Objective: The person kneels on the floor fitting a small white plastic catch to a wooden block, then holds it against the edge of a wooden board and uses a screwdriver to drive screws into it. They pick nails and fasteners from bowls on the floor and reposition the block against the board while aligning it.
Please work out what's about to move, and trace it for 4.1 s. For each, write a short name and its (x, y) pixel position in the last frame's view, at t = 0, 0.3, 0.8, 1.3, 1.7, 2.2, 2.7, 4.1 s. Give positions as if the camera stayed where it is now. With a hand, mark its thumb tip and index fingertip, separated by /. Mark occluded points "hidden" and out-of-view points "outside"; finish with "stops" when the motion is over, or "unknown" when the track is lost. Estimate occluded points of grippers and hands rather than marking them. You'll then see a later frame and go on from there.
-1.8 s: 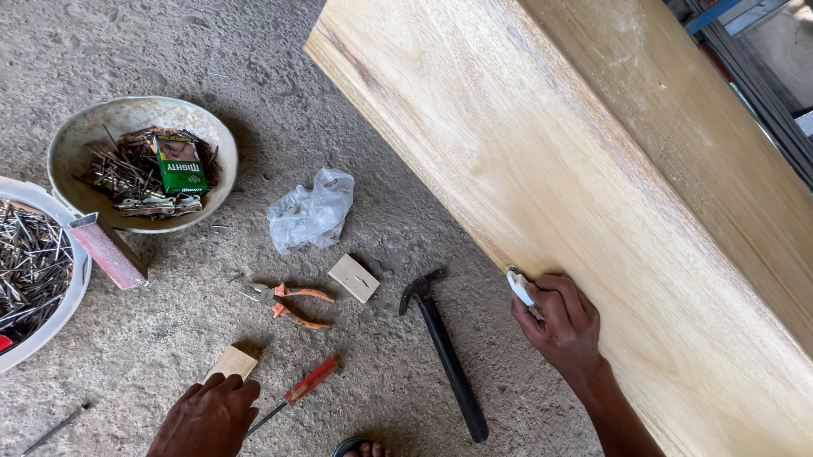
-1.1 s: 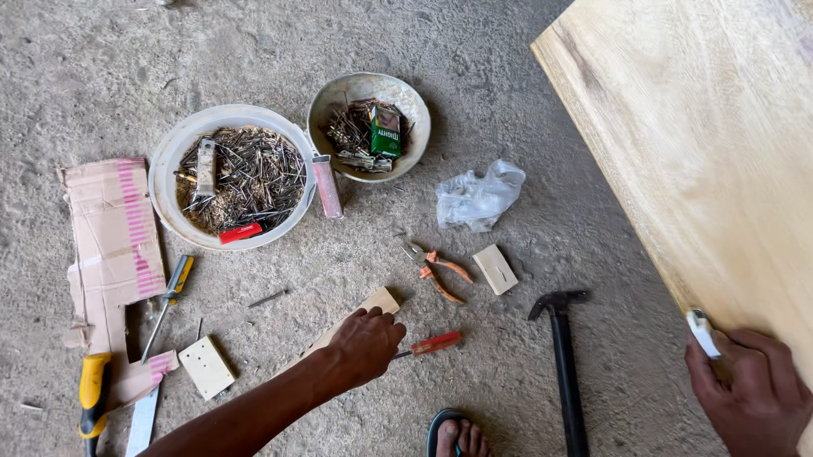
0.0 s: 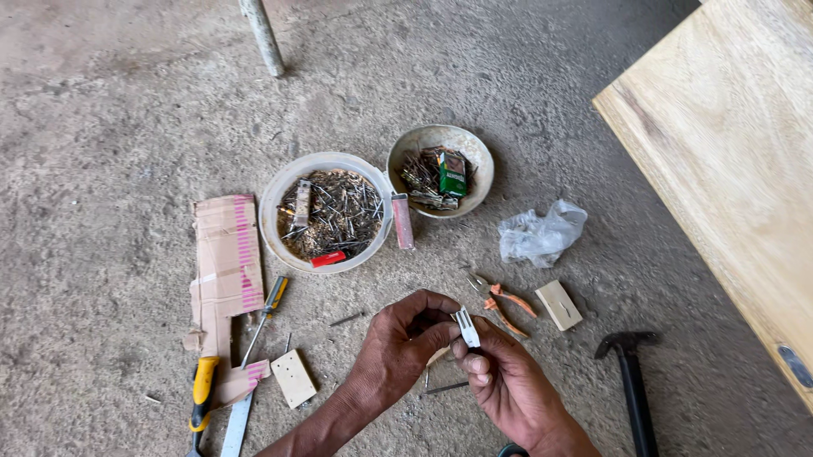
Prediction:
white plastic catch: (466, 328) (427, 331) (395, 336) (428, 345) (439, 361) (448, 371) (465, 361) (352, 398)
left hand: (454, 329)/(456, 314) (412, 335)/(416, 320) (393, 356)/(391, 323) (411, 370)/(411, 324) (421, 355)/(432, 340) (438, 356)/(429, 356) (446, 345)/(454, 342) (352, 401)/(359, 401)
right hand: (484, 326)/(461, 329) (445, 330)/(426, 332) (418, 338)/(415, 330) (430, 357)/(427, 328) (448, 376)/(446, 345) (458, 382)/(455, 358) (476, 373)/(473, 345) (416, 396)/(407, 390)

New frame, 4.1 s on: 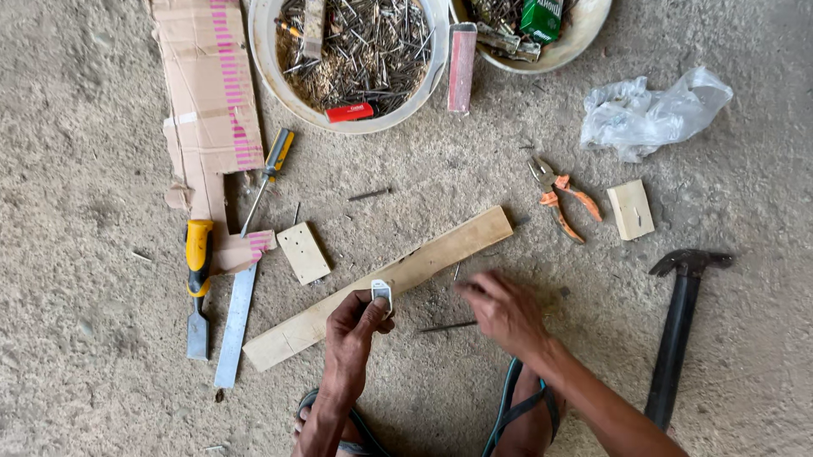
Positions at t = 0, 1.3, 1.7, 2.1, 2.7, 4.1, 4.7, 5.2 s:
white plastic catch: (381, 296) (403, 304) (412, 305) (415, 308) (416, 314) (441, 332) (456, 345) (462, 330)
left hand: (381, 301)/(389, 300) (407, 317)/(403, 311) (412, 316)/(409, 312) (417, 320)/(412, 316) (407, 322)/(419, 307) (430, 343)/(424, 332) (448, 360)/(441, 339) (439, 348)/(433, 337)
right hand: (462, 298)/(451, 290) (419, 312)/(424, 307) (424, 309)/(431, 305) (424, 317)/(437, 319) (431, 324)/(430, 319) (451, 343)/(443, 319) (462, 348)/(452, 337) (465, 336)/(457, 325)

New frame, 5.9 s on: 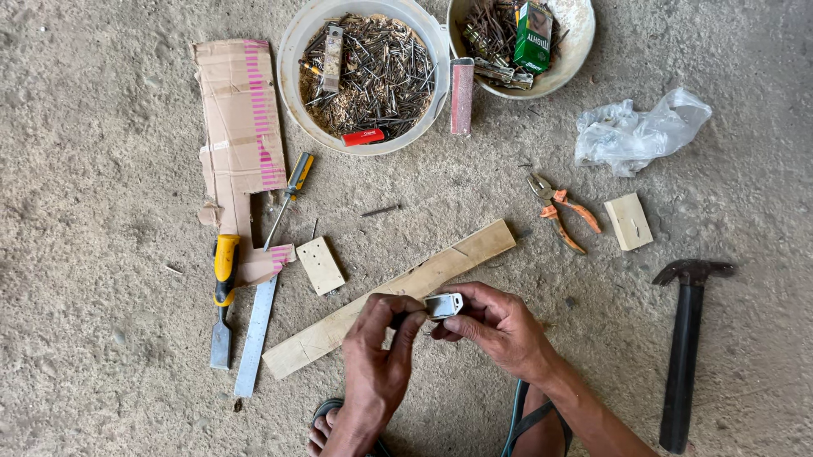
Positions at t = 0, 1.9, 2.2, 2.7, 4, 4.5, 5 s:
white plastic catch: (442, 306) outside outside outside outside outside (579, 254)
right hand: (451, 324)/(439, 296) outside outside outside outside outside (575, 269)/(576, 250)

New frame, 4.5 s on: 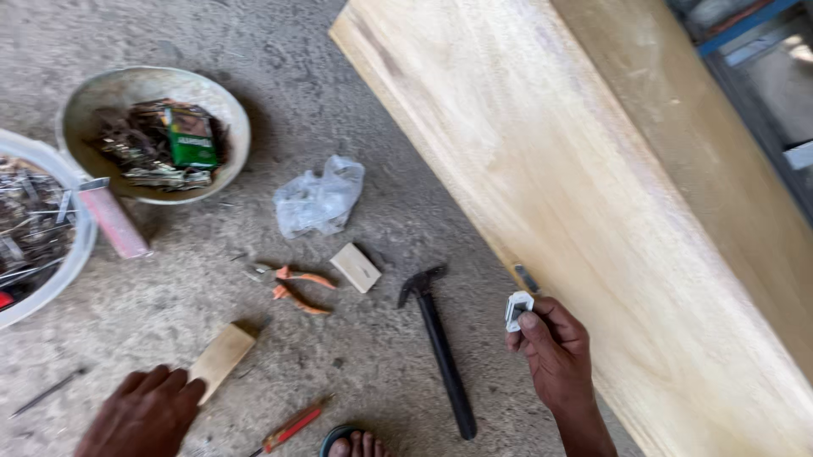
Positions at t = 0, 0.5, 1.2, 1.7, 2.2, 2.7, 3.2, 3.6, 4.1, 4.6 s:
white plastic catch: (518, 311) (262, 327) (204, 311) (241, 302) (246, 299) (205, 347) (152, 405) (143, 424) (158, 428) outside
left hand: (195, 405)/(203, 381) (150, 387)/(143, 388) (191, 325)/(195, 325) (232, 303)/(224, 301) (236, 302)/(235, 290) (194, 361)/(193, 334) (138, 427)/(139, 396) (135, 450)/(134, 417) (152, 445)/(145, 417) outside
right hand: (528, 316)/(517, 306) (260, 346)/(259, 323) (194, 319)/(201, 302) (246, 300)/(255, 299) (251, 310)/(256, 300) (215, 367)/(213, 343) (178, 410)/(172, 389) (171, 428)/(166, 411) (184, 431)/(184, 407) (205, 452)/(193, 433)

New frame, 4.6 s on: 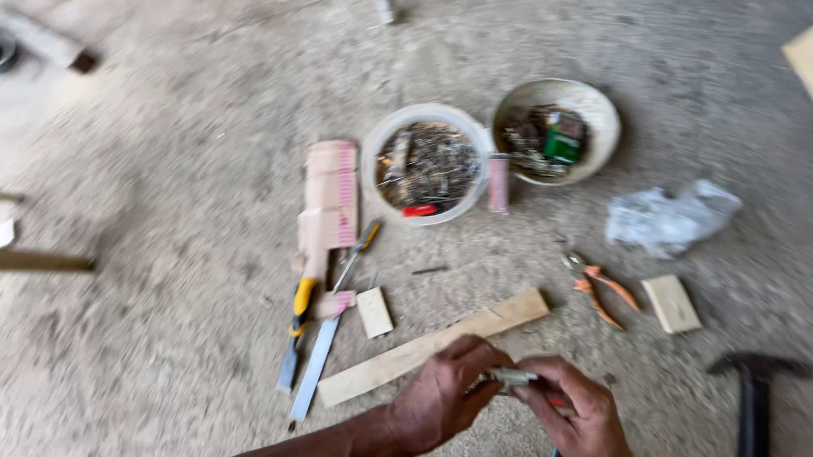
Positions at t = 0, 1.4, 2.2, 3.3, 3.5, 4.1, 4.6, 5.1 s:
white plastic catch: (512, 377) (530, 353) (560, 311) (527, 288) (524, 286) (522, 283) (520, 284) (514, 291)
small wooden block with drilled holes: (375, 312) (467, 321) (511, 320) (510, 315) (513, 308) (509, 313) (512, 308) (493, 317)
left hand: (500, 388)/(508, 368) (465, 329)/(453, 296) (494, 299)/(502, 289) (525, 315)/(518, 270) (525, 308)/(518, 269) (525, 308)/(516, 271) (524, 301)/(514, 267) (461, 278)/(459, 259)
right hand: (523, 390)/(522, 368) (538, 361)/(533, 360) (565, 313)/(561, 309) (528, 297)/(535, 293) (526, 294)/(532, 291) (525, 287)/(529, 287) (523, 287)/(528, 286) (518, 292)/(524, 291)

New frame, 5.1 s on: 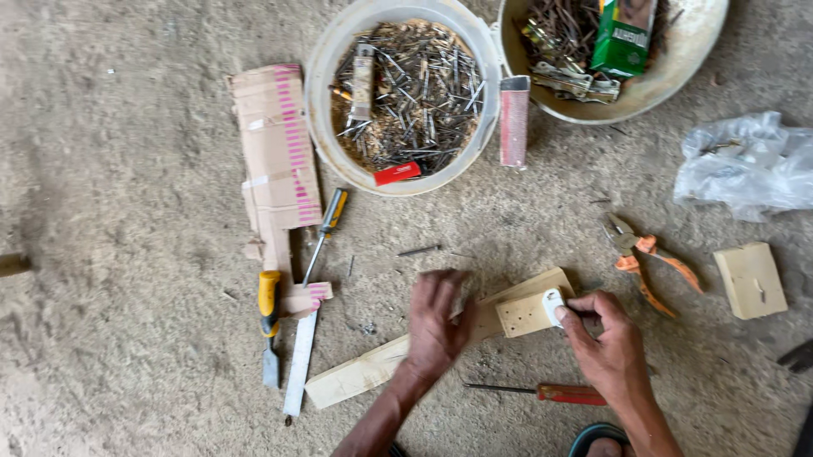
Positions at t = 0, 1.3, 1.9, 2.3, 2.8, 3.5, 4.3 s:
white plastic catch: (554, 307) (544, 328) (566, 307) (566, 305) (569, 305) (556, 301) (556, 301)
left hand: (475, 297)/(471, 271) (395, 307)/(402, 300) (556, 296)/(562, 291) (557, 292)/(560, 293) (557, 292)/(561, 289) (533, 287)/(533, 286) (539, 291)/(539, 289)
right hand: (560, 313)/(568, 307) (550, 333)/(555, 333) (570, 315)/(582, 315) (571, 312)/(582, 314) (572, 313)/(580, 313) (547, 319)/(568, 310) (545, 319)/(569, 310)

